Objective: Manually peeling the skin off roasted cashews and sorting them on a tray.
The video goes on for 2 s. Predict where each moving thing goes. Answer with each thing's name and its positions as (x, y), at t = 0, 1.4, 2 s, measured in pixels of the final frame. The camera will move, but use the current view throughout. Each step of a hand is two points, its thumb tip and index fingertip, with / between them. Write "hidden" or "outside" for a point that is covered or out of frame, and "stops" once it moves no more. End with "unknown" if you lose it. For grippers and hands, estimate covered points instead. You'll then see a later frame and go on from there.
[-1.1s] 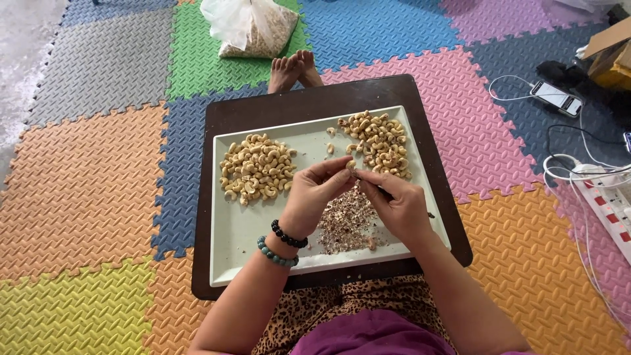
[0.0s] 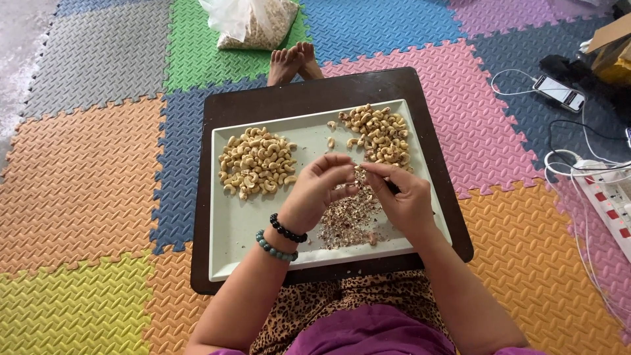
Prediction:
small dark-handled peeling knife: (391, 186) (394, 189) (409, 176)
right hand: (368, 172)/(365, 165) (366, 173)/(361, 166) (390, 157)/(384, 147)

